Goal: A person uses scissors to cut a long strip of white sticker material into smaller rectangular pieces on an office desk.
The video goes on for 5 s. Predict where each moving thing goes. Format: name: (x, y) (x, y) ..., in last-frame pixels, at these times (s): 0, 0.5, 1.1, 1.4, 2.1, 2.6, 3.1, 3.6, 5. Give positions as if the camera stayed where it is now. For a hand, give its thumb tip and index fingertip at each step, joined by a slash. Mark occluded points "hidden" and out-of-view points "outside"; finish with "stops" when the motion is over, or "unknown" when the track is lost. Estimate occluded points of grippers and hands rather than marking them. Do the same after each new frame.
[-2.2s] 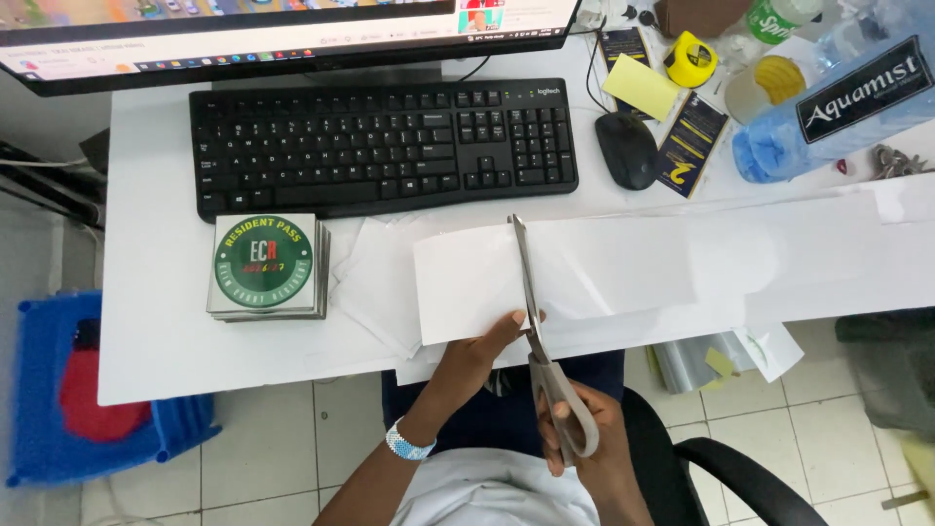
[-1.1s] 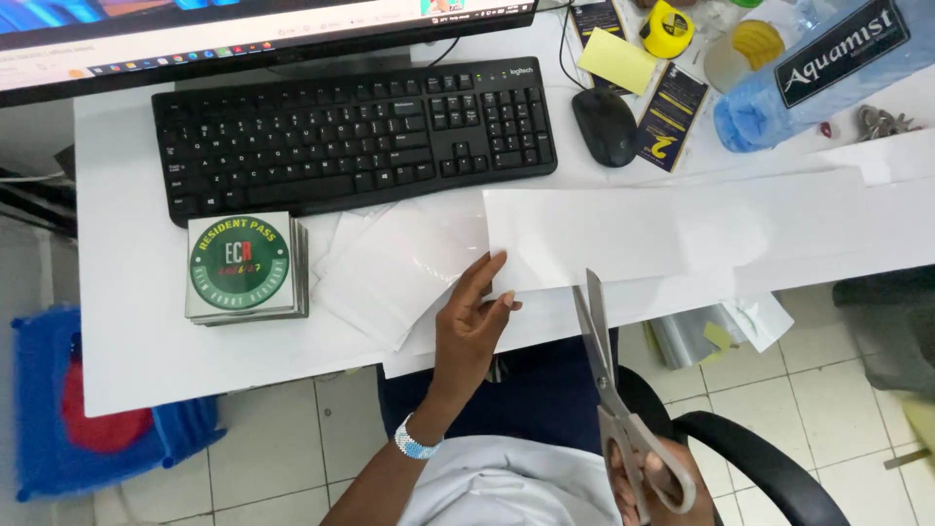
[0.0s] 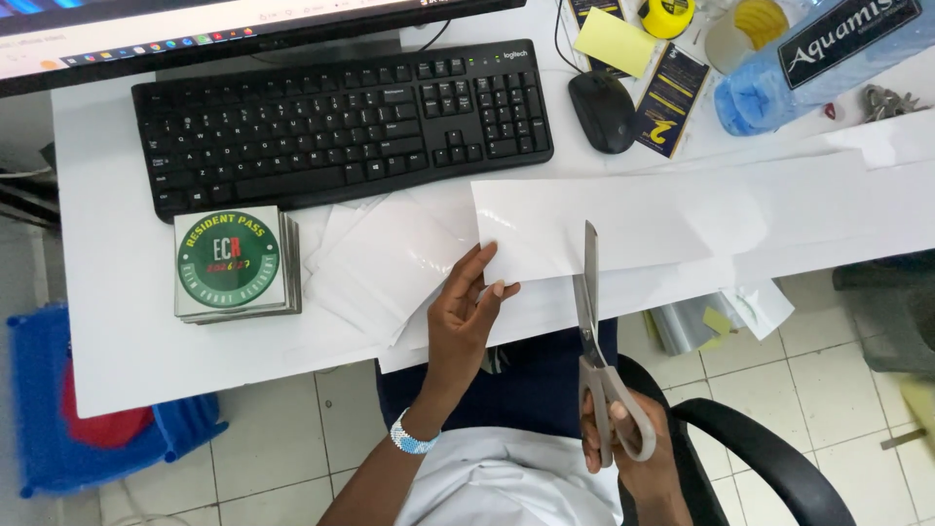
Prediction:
grey-handled scissors: (593, 355) (594, 355) (594, 354) (595, 354) (595, 353) (596, 355) (596, 355) (568, 368) (538, 380)
long white sticker strip: (665, 219) (666, 219) (666, 219) (665, 219) (667, 218) (666, 218) (664, 218) (629, 230) (596, 239)
left hand: (501, 289)/(492, 248) (501, 288)/(494, 248) (501, 288)/(493, 248) (500, 289)/(492, 247) (502, 288)/(493, 246) (501, 289)/(494, 247) (501, 288)/(493, 247) (506, 289)/(476, 242) (497, 281)/(506, 329)
right hand: (611, 402)/(585, 413) (614, 402)/(586, 412) (613, 400)/(585, 411) (614, 400)/(586, 412) (614, 401)/(586, 412) (614, 401)/(587, 411) (613, 401)/(587, 411) (585, 420)/(571, 431) (545, 435)/(537, 440)

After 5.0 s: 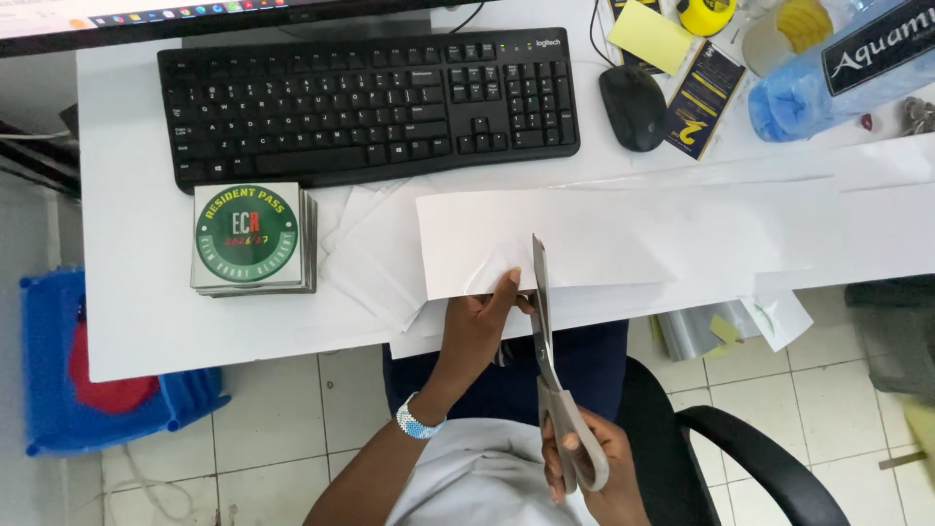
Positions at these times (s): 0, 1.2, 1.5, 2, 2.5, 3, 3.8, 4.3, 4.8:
grey-handled scissors: (549, 376) (540, 380) (532, 381) (537, 372) (538, 345) stops
long white sticker strip: (622, 237) (624, 236) (613, 239) (615, 236) (621, 241) (623, 241) (633, 241) (639, 241) (641, 243)
left hand: (518, 274)/(523, 323) (517, 276)/(514, 298) (513, 279)/(537, 288) (513, 282)/(477, 308) (517, 286)/(513, 304) (516, 285)/(482, 318) (516, 291)/(526, 288) (528, 292)/(528, 270) (520, 302)/(526, 284)
right hand: (554, 431)/(544, 436) (554, 439)/(536, 440) (555, 442)/(532, 444) (550, 429)/(529, 433) (560, 395)/(525, 404) (556, 396)/(532, 403) (557, 399)/(538, 405) stops

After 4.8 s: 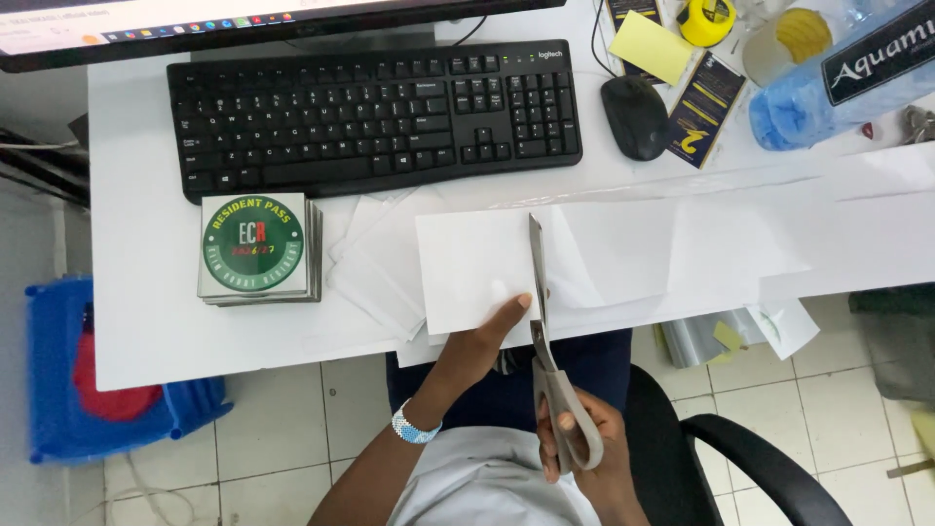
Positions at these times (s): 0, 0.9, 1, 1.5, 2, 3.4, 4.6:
grey-handled scissors: (545, 358) (545, 338) (545, 338) (546, 338) (545, 335) (606, 382) (591, 366)
long white sticker strip: (643, 251) (673, 248) (673, 248) (677, 246) (680, 247) (624, 235) (619, 232)
white rectangular sticker piece: hidden (477, 274) (477, 274) (475, 274) (469, 274) (420, 249) (420, 249)
left hand: (523, 310)/(529, 292) (525, 305)/(544, 308) (525, 302)/(544, 310) (526, 307)/(537, 296) (524, 300)/(525, 289) (512, 286)/(484, 232) (507, 284)/(480, 233)
right hand: (554, 407)/(542, 418) (551, 389)/(539, 397) (552, 390)/(539, 398) (556, 390)/(545, 398) (552, 391)/(546, 398) (632, 437)/(605, 444) (612, 417)/(584, 423)

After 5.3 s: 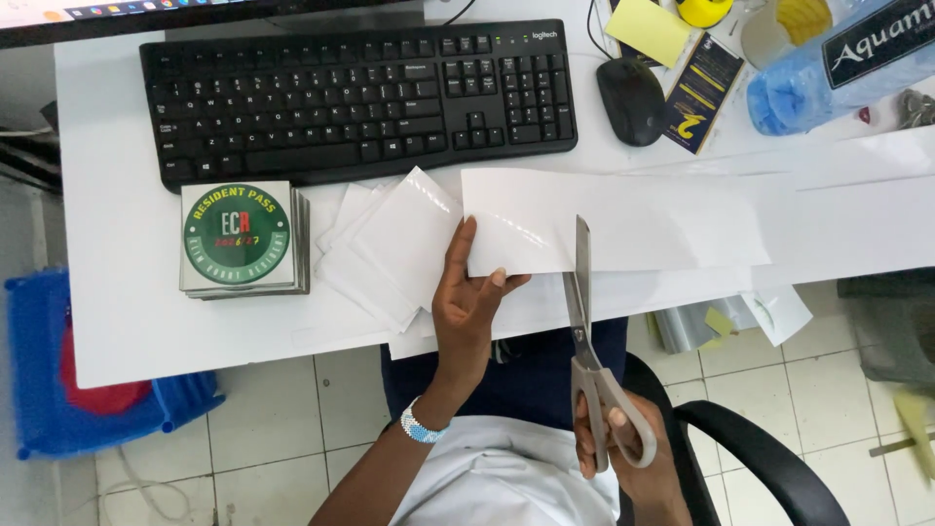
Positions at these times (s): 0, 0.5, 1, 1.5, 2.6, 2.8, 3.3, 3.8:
grey-handled scissors: (586, 357) (586, 357) (586, 357) (568, 368) (547, 373) stops
long white sticker strip: (617, 221) (617, 221) (617, 220) (599, 230) (592, 231) stops
left hand: (501, 276)/(473, 223) (500, 273)/(473, 222) (501, 274)/(473, 223) (530, 276)/(541, 282) (530, 272)/(528, 272) (530, 272)/(528, 274) (529, 273)/(529, 273) (530, 275)/(532, 280)
right hand: (609, 408)/(579, 415) (610, 407)/(578, 415) (604, 410)/(579, 413) (593, 423)/(566, 429) (554, 432)/(535, 430) stops

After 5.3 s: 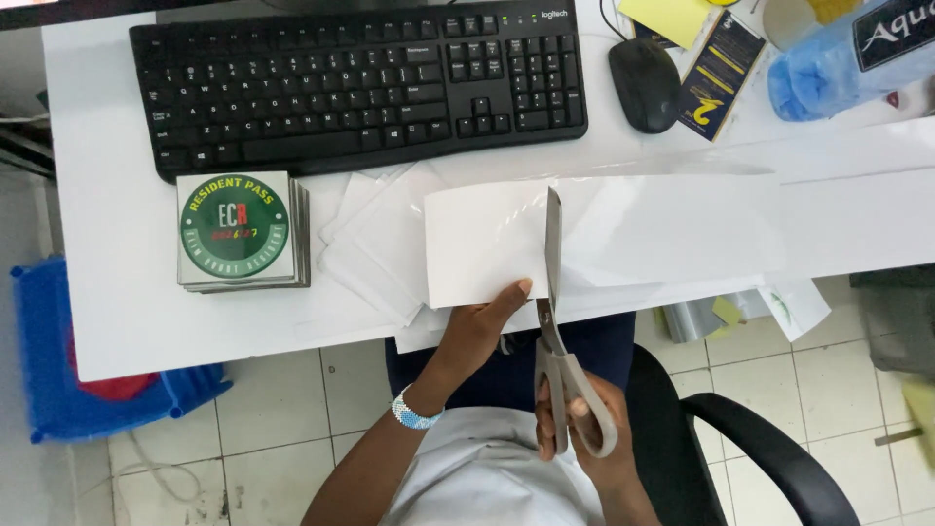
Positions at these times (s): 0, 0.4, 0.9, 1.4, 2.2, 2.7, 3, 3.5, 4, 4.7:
grey-handled scissors: (552, 339) (550, 340) (550, 341) (548, 340) (552, 332) (550, 324) (563, 332) (645, 411) (626, 389) (622, 350)
long white sticker strip: (602, 234) (601, 233) (603, 234) (605, 235) (649, 232) (662, 231) (645, 221) (633, 212) stops
white rectangular sticker piece: hidden hidden hidden hidden (484, 243) (474, 249) (417, 241) stops
left hand: (530, 285)/(536, 272) (529, 286)/(536, 279) (527, 289)/(534, 280) (528, 286)/(536, 278) (528, 288)/(504, 316) (524, 282)/(533, 268) (510, 268)/(544, 259) (521, 271)/(519, 224) (514, 269)/(509, 224) (514, 270)/(511, 225)
right hand: (572, 397)/(540, 399) (563, 399)/(541, 400) (562, 400)/(543, 404) (561, 402)/(542, 403) (561, 393)/(547, 394) (555, 381)/(547, 386) (573, 398)/(563, 396) (684, 469)/(648, 474) (651, 446)/(622, 452) (645, 407)/(611, 408)

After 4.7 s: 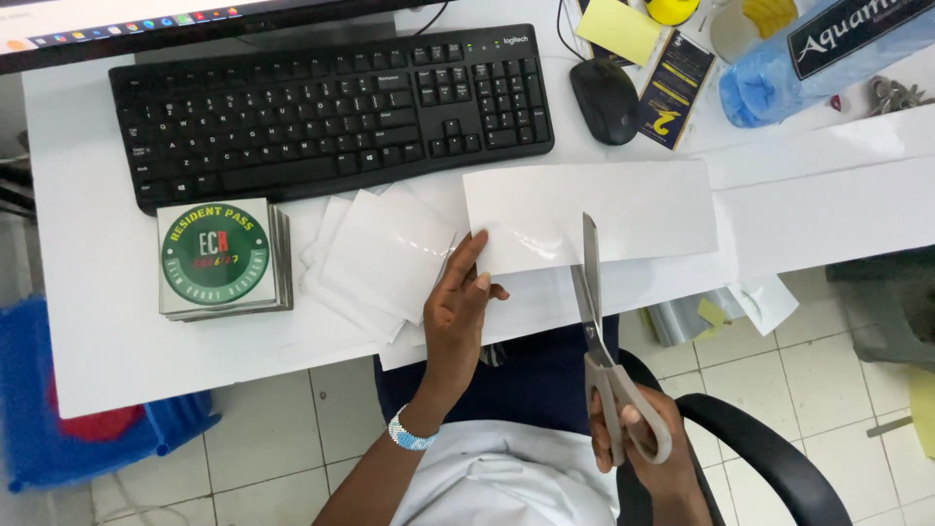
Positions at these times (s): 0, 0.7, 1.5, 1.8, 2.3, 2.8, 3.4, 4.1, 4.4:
grey-handled scissors: (599, 352) (595, 344) (592, 342) (594, 343) (594, 344) (560, 367) (547, 363) stops
long white sticker strip: (592, 213) (592, 213) (591, 213) (593, 213) (593, 213) (553, 240) (536, 227) stops
left hand: (488, 280)/(483, 238) (487, 280)/(483, 238) (487, 279)/(482, 237) (486, 279)/(483, 238) (487, 279)/(482, 237) (496, 270)/(462, 323) (506, 275)/(493, 255) (504, 274)/(500, 270) (504, 273)/(498, 271)
right hand: (623, 406)/(593, 410) (621, 397)/(588, 408) (618, 397)/(587, 407) (619, 396)/(587, 405) (617, 397)/(586, 405) (591, 428)/(565, 426) (570, 425)/(545, 426) (566, 423)/(538, 420) (562, 423)/(542, 422)

